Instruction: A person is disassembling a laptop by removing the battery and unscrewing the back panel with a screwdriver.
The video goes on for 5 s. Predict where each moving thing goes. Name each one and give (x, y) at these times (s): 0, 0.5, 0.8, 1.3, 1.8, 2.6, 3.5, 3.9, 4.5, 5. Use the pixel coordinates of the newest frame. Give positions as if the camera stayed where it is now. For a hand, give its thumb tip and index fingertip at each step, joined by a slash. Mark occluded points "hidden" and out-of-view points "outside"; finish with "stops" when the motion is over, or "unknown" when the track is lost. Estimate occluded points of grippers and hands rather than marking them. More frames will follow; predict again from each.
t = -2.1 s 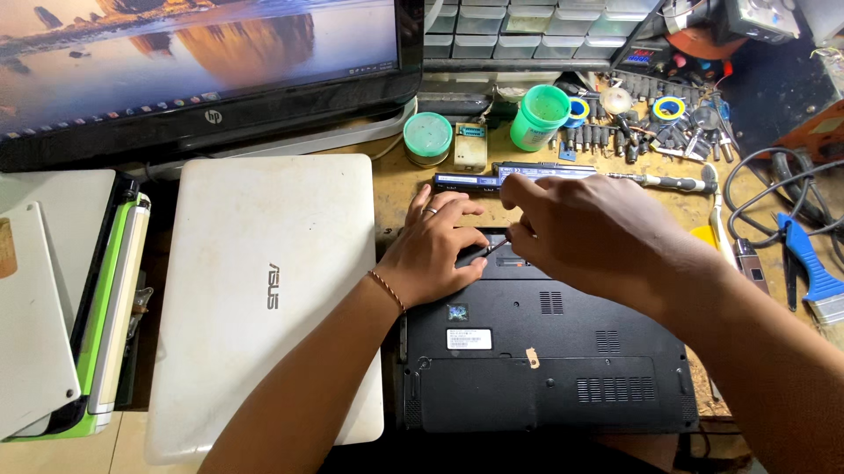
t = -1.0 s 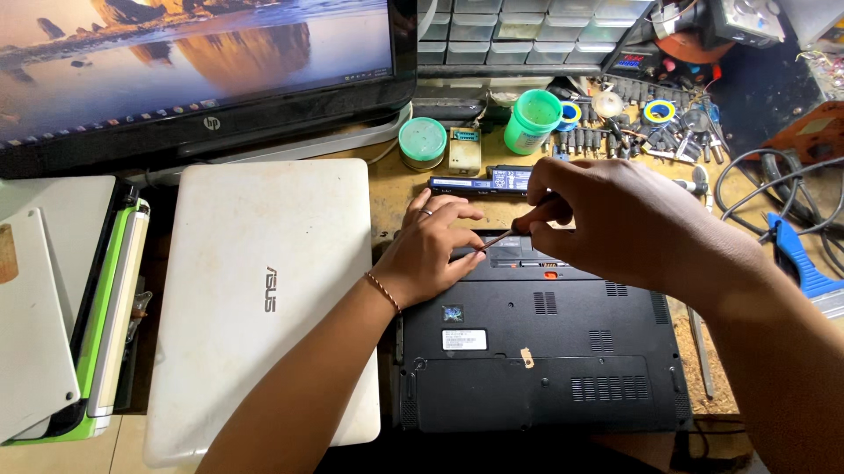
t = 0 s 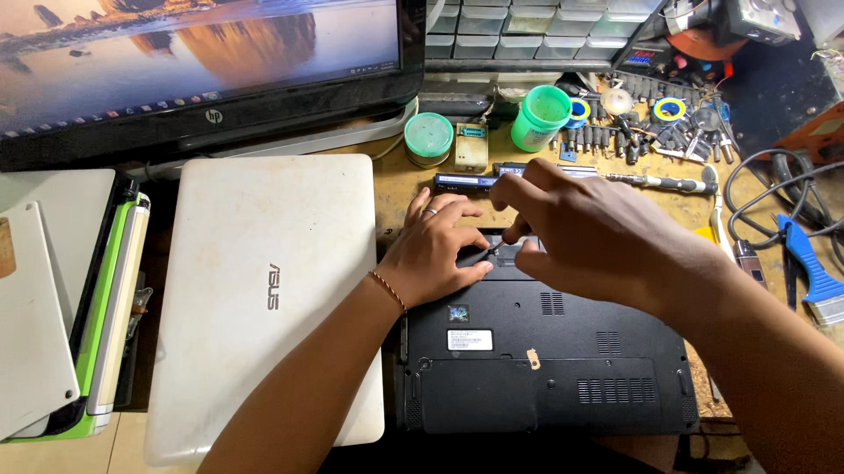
screwdriver with red and black handle: (512, 236) (515, 234) (515, 237) (524, 230) (516, 229) (518, 232) (598, 205) (684, 220) (703, 245) (690, 249)
left hand: (488, 268)/(484, 251) (488, 267)/(482, 251) (488, 268)/(482, 251) (489, 267)/(483, 250) (489, 267)/(483, 248) (495, 276)/(480, 247) (396, 206)/(388, 221) (388, 231)/(377, 235) (389, 227)/(384, 233) (392, 222)/(390, 224)
right hand: (525, 258)/(506, 207) (526, 259)/(507, 207) (529, 236)/(541, 226) (551, 219)/(560, 224) (516, 233)/(522, 213) (519, 233)/(514, 214) (604, 208)/(624, 183) (687, 220)/(707, 205) (711, 249)/(737, 237) (701, 255)/(717, 263)

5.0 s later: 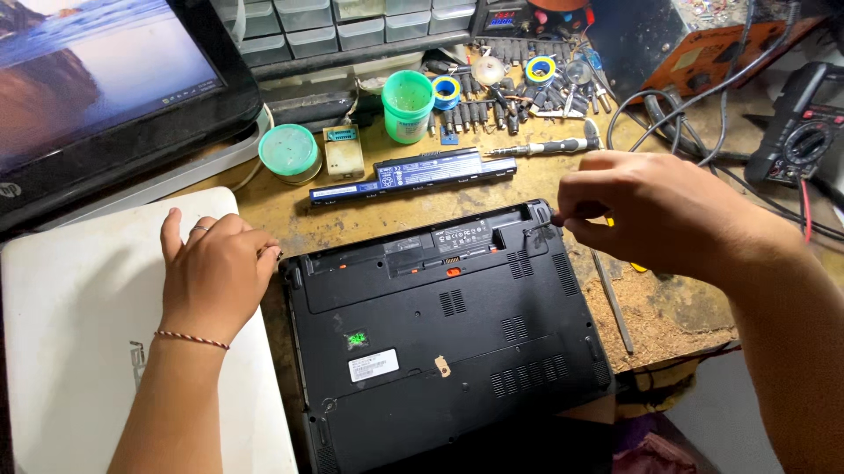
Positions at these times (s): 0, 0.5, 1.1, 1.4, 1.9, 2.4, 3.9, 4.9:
screwdriver with red and black handle: (561, 219) (564, 206) (550, 208) (545, 209) (553, 218) (549, 212) (558, 211) (564, 209)
left hand: (272, 252)/(272, 254) (356, 275)/(351, 239) (363, 281)/(362, 248) (370, 283)/(366, 246) (371, 285)/(366, 246) (517, 244)/(512, 227) (344, 242)/(338, 222) (347, 244)/(351, 236)
right hand: (571, 222)/(587, 228) (582, 206)/(601, 220) (561, 207)/(583, 227) (542, 214)/(596, 217) (554, 221)/(531, 198) (547, 214)/(543, 175) (581, 223)/(543, 172) (574, 226)/(559, 171)

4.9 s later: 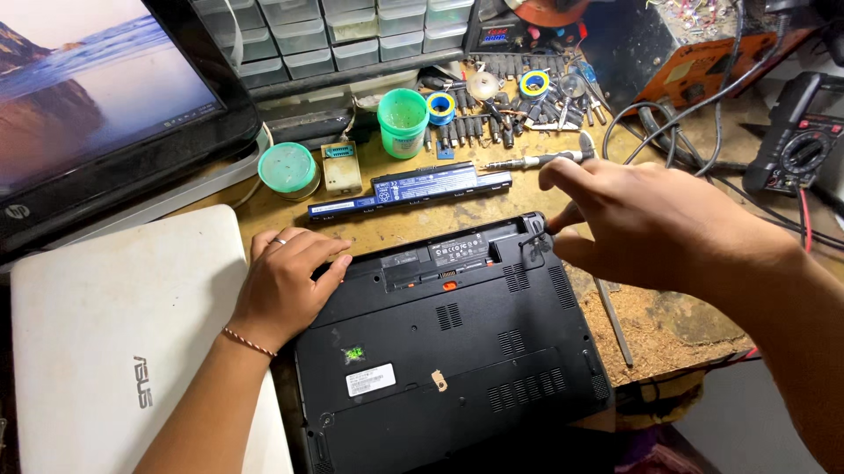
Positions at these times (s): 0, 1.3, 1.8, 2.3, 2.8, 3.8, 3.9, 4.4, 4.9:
screwdriver with red and black handle: (557, 224) (557, 226) (550, 223) (552, 230) (540, 220) (606, 214) (604, 215) (594, 213) (585, 215)
left hand: (345, 259)/(348, 251) (380, 296)/(371, 260) (380, 297)/(372, 263) (381, 298)/(373, 263) (392, 295)/(389, 263) (278, 275)/(278, 265) (278, 274)/(276, 271) (274, 270)/(273, 268) (374, 308)/(372, 262)
right hand: (566, 241)/(551, 186) (571, 229)/(590, 204) (574, 234)/(561, 222) (560, 248)/(550, 200) (561, 222)/(567, 203) (607, 215)/(635, 196) (611, 214)/(634, 200) (601, 210)/(621, 198) (578, 215)/(634, 210)

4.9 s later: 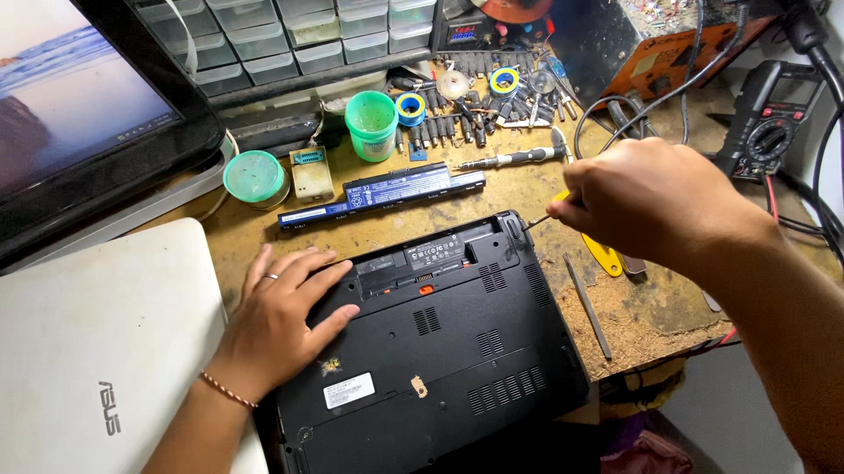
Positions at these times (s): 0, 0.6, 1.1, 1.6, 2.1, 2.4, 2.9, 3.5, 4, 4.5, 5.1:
screwdriver with red and black handle: (558, 209) (550, 210) (570, 221) (573, 231) (563, 226) (566, 230) (568, 229) (569, 229) (505, 233) (497, 195) (592, 204)
left hand: (353, 313)/(349, 266) (361, 325)/(356, 273) (361, 334)/(361, 286) (362, 340)/(363, 287) (363, 339)/(359, 284) (363, 340)/(358, 284) (363, 338)/(357, 283) (363, 339)/(357, 281) (363, 314)/(365, 278) (258, 274)/(257, 283) (258, 289)/(257, 283)
right hand: (551, 210)/(605, 203) (547, 216)/(564, 213) (553, 208)/(576, 176) (579, 227)/(596, 218) (558, 216)/(581, 195) (571, 225)/(576, 194) (578, 229)/(565, 187) (574, 238)/(576, 203) (535, 234)/(541, 217) (529, 204)/(522, 176) (598, 208)/(617, 190)

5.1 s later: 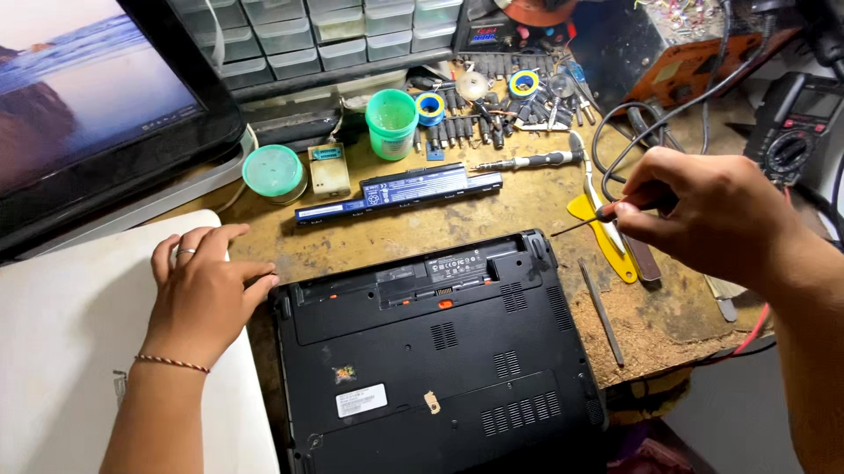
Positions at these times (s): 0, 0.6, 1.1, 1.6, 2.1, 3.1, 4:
screwdriver with red and black handle: (611, 211) (594, 213) (586, 221) (583, 220) (582, 216) (591, 221) (593, 221)
black laptop: (435, 365) (437, 364) (450, 372) stops
left hand: (272, 283)/(271, 277) (328, 292)/(324, 280) (363, 321)/(360, 302) (367, 318)/(376, 298) (371, 319)/(371, 288) (346, 289)/(341, 273) (347, 294)/(346, 277)
right hand: (616, 214)/(636, 198) (601, 211)/(621, 200) (584, 219)/(596, 221) (593, 231)/(590, 227) (598, 227)/(568, 160) (593, 216)/(604, 177) (616, 235)/(590, 175)

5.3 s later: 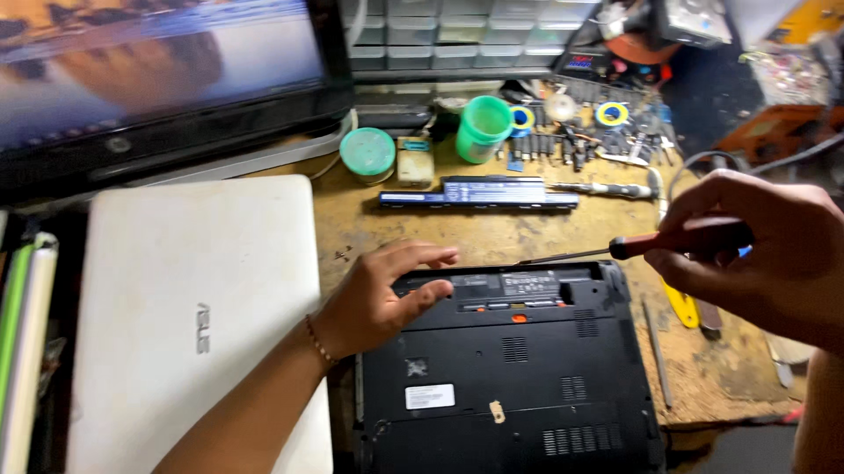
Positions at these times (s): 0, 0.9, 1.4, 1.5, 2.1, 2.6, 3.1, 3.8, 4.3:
screwdriver with red and black handle: (630, 246) (435, 269) (424, 264) (420, 263) (399, 261) (390, 268) (392, 270) (380, 271) hidden
left hand: (448, 291)/(459, 256) (321, 251)/(323, 265) (327, 251)/(329, 265) (332, 253)/(327, 265) (379, 275)/(389, 276) (376, 275)/(392, 269) (369, 277)/(401, 263) (402, 272)/(403, 238) (399, 261)/(403, 250)
right hand: (646, 254)/(668, 240) (450, 276)/(454, 267) (437, 266)/(440, 268) (432, 267)/(433, 264) (414, 269)/(413, 272) (394, 271)/(421, 262) (398, 264)/(426, 262) (386, 259)/(392, 236) (380, 250)/(391, 227)

